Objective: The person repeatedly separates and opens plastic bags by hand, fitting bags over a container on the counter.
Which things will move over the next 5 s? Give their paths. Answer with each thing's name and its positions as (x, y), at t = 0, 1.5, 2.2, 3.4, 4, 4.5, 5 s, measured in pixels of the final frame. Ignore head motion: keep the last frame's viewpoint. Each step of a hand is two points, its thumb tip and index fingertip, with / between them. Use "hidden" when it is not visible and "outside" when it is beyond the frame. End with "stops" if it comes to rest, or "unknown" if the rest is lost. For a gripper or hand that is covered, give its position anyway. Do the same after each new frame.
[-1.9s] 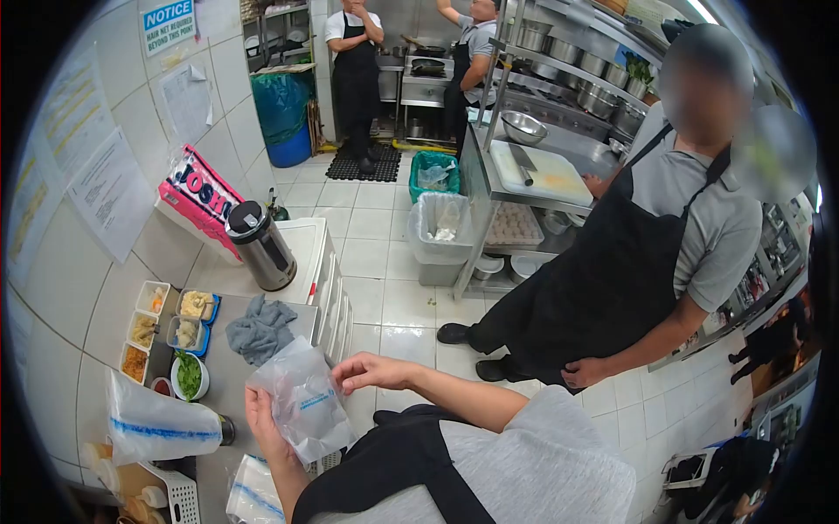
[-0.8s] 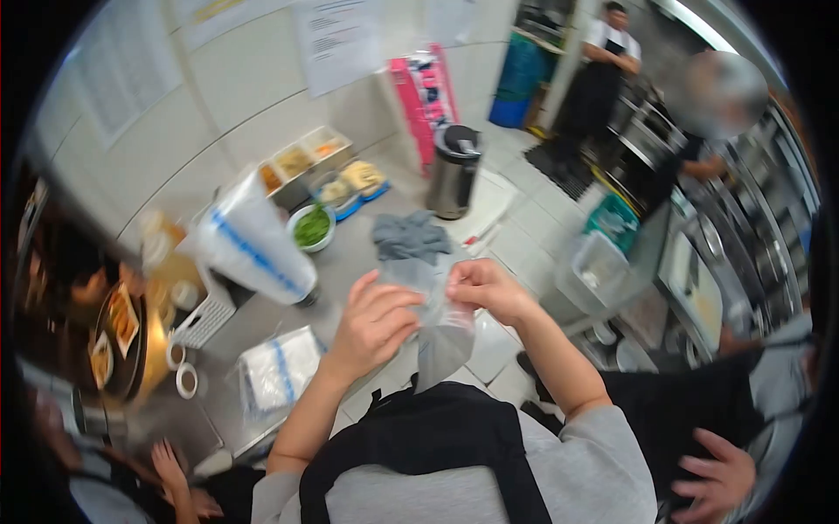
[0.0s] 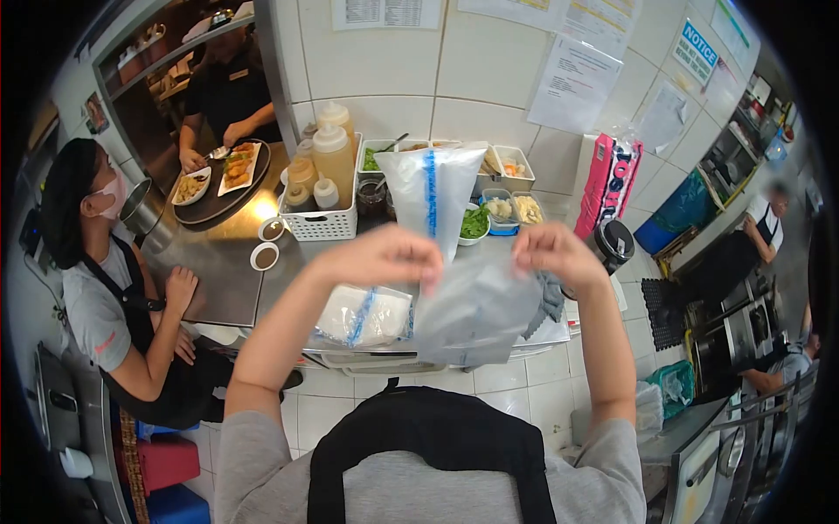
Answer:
clear plastic bag with blue print: (477, 308) (430, 197) (416, 203) stops
clear plastic bag with blue print: hidden hidden hidden (394, 307) (443, 266) (388, 316) (372, 316)
flat pack of plastic bags: (363, 316) (363, 316) (363, 316) (346, 311) stops
left hand: (436, 273)/(433, 277) (424, 223)/(425, 233) (401, 270)/(395, 261) (404, 306)/(397, 280) (387, 286)/(382, 272) (385, 284)/(388, 282) (338, 287)/(341, 288)
right hand: (519, 256)/(520, 257) (446, 219)/(443, 224) (480, 276)/(482, 266) (403, 296)/(402, 294) (486, 220)/(480, 226) (421, 256)/(415, 253) (419, 316)/(425, 321)

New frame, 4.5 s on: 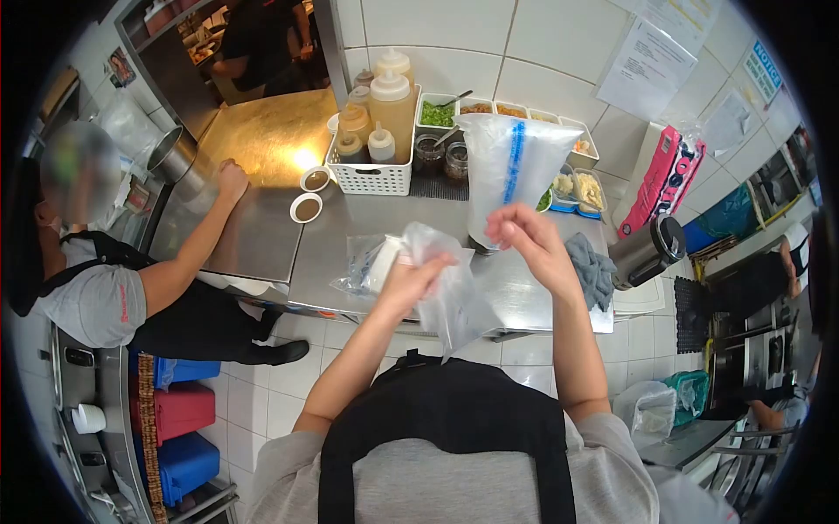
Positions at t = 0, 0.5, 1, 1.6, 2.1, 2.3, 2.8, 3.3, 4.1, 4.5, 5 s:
clear plastic bag with blue print: (446, 288) (429, 284) (435, 283) (487, 300) (507, 327) (529, 305) (536, 194) (516, 176) stops
flat pack of plastic bags: (376, 266) (376, 266) (376, 266) (376, 266) (376, 266) (376, 266) (376, 266) (376, 266) (376, 266) (376, 266) (402, 274)
left hand: (447, 254)/(449, 251) (391, 250)/(394, 251) (459, 301)/(454, 284) (459, 268)/(455, 243) (468, 255)/(454, 254) (492, 215)/(482, 227) (482, 121)/(495, 128) (472, 199)/(478, 207) (475, 233)/(472, 227) (442, 234)/(436, 220) (465, 297)/(465, 261)
right hand: (495, 230)/(487, 225) (475, 290)/(482, 296) (469, 311)/(483, 312) (488, 304)/(492, 293) (546, 279)/(543, 276) (585, 225)/(582, 222) (560, 133)/(552, 135) (520, 209)/(519, 208) (526, 231)/(519, 222) (551, 258)/(556, 253) (484, 282)/(489, 278)

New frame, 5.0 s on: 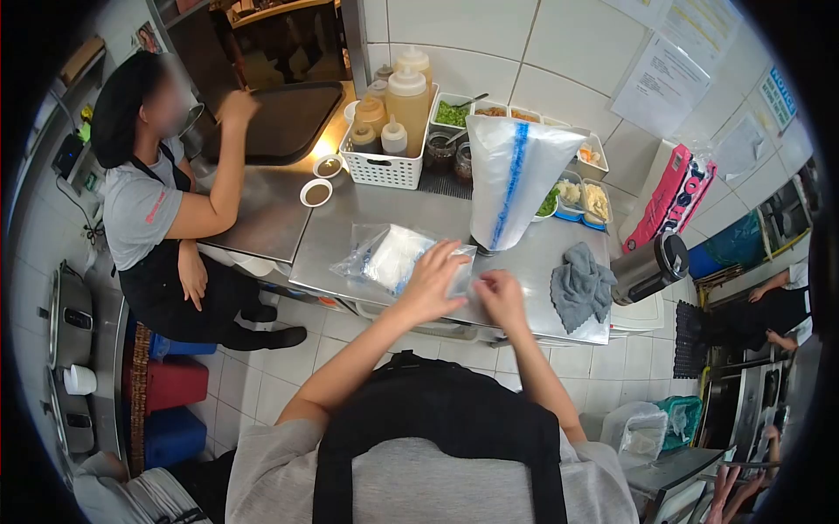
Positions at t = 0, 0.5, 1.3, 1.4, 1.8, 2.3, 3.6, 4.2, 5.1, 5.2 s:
clear plastic bag with blue print: hidden (540, 288) (542, 326) (544, 329) (524, 290) (486, 299) (520, 300) (526, 303) (546, 318) (551, 320)
flat pack of plastic bags: (400, 259) (414, 259) (424, 260) stops
left hand: (461, 291)/(464, 256) (436, 268)/(444, 240) (550, 304)/(538, 308) (551, 304)/(536, 308) (536, 246)/(537, 257) (456, 215)/(463, 228) (503, 289)/(508, 286) (498, 283)/(496, 283) (524, 316)/(519, 306) (520, 313)/(511, 304)
right hand: (482, 279)/(488, 277) (597, 277)/(594, 283) (583, 333)/(570, 332) (565, 341)/(555, 338) (572, 334)/(582, 320) (542, 322)/(542, 300) (549, 332)/(561, 305) (562, 313)/(564, 301) (572, 311)/(573, 307) (583, 307)/(581, 311)

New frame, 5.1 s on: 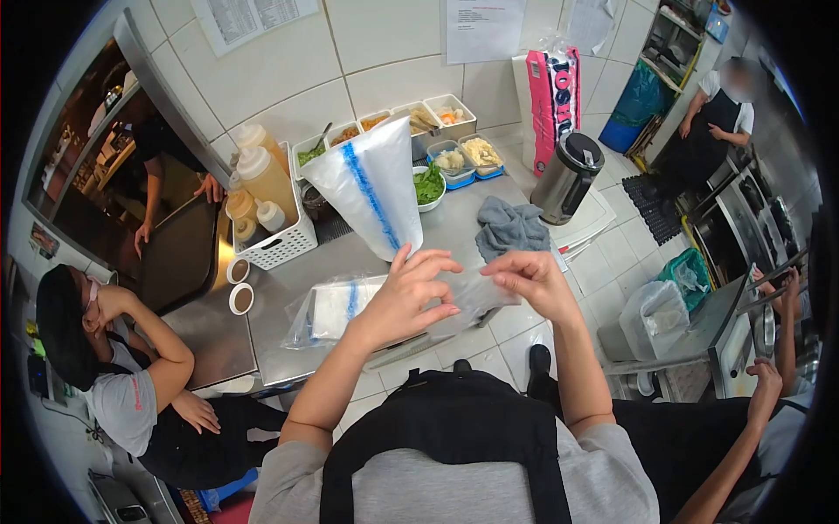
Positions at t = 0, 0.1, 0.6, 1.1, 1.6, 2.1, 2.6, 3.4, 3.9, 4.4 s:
clear plastic bag with blue print: (472, 299) (478, 297) (470, 313) (418, 267) (373, 197) (384, 192) (380, 195) (372, 203) (377, 196) (377, 196)
left hand: (453, 308)/(442, 303) (448, 307)/(435, 304) (419, 267)/(422, 289) (343, 204)/(352, 214) (332, 171)/(345, 169) (369, 229)/(375, 231) (374, 223)/(376, 224) (388, 268)/(375, 255) (401, 232)/(349, 198) (393, 229)/(355, 201)
right hand: (492, 278)/(491, 273) (502, 266)/(504, 270) (522, 246)/(522, 260) (445, 150)/(446, 157) (394, 143)/(386, 147) (414, 207)/(411, 209) (405, 203)/(406, 209) (430, 254)/(434, 241) (696, 320)/(720, 257) unknown

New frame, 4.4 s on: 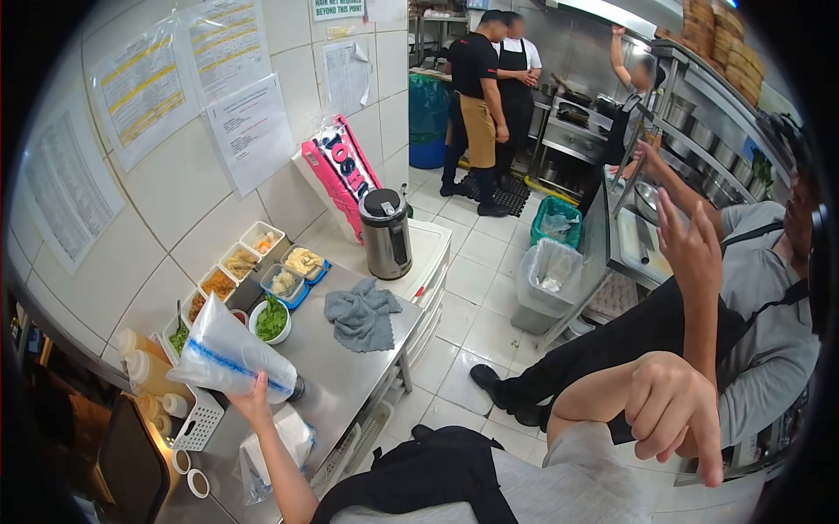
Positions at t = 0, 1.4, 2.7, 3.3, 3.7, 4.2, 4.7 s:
clear plastic bag with blue print: hidden hidden hidden hidden hidden (283, 422) (281, 402)
flat pack of plastic bags: (275, 452) (276, 450) (265, 457) (265, 465) (260, 471) (267, 463) (241, 490)
left hand: (261, 370)/(223, 363) (298, 428)/(274, 414) (272, 446)/(258, 438) (280, 488)/(272, 483) (289, 475)/(267, 472) (284, 439)/(271, 432) (264, 430)/(218, 415)
right hand: (659, 461)/(669, 497) (363, 329)/(362, 325) (356, 337)/(351, 323) (297, 434)/(292, 436) (287, 438)/(284, 438) (288, 405)/(286, 404) (279, 363)/(288, 364)

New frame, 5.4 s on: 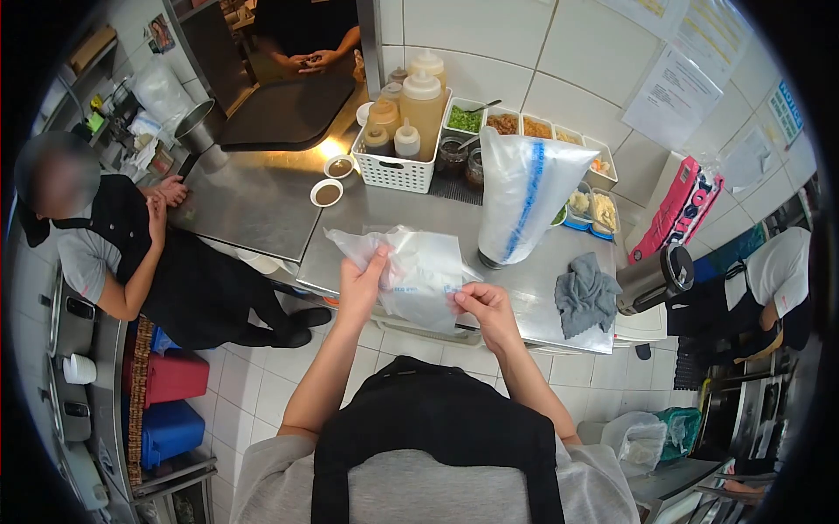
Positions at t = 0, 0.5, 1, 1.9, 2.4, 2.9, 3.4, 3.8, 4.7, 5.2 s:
clear plastic bag with blue print: (413, 275) (415, 255) (444, 275) (548, 302) (564, 209) (531, 176) (519, 194) (518, 199) (527, 204) (522, 195)
left hand: (383, 245)/(388, 245) (451, 288)/(441, 285) (458, 267)/(445, 278) (504, 259)/(490, 255) (507, 138)/(515, 148) (490, 207)/(494, 215) (492, 206)/(493, 215) (472, 234)/(476, 233) (540, 195)/(512, 139) (499, 262)/(499, 220)
right hand: (460, 291)/(452, 286) (444, 298)/(449, 299) (504, 290)/(513, 276) (608, 250)/(610, 250) (585, 147)/(571, 147) (538, 208)/(535, 209) (530, 214)/(529, 222) (536, 245)/(536, 243) (587, 163)/(582, 145) (505, 244)/(526, 223)

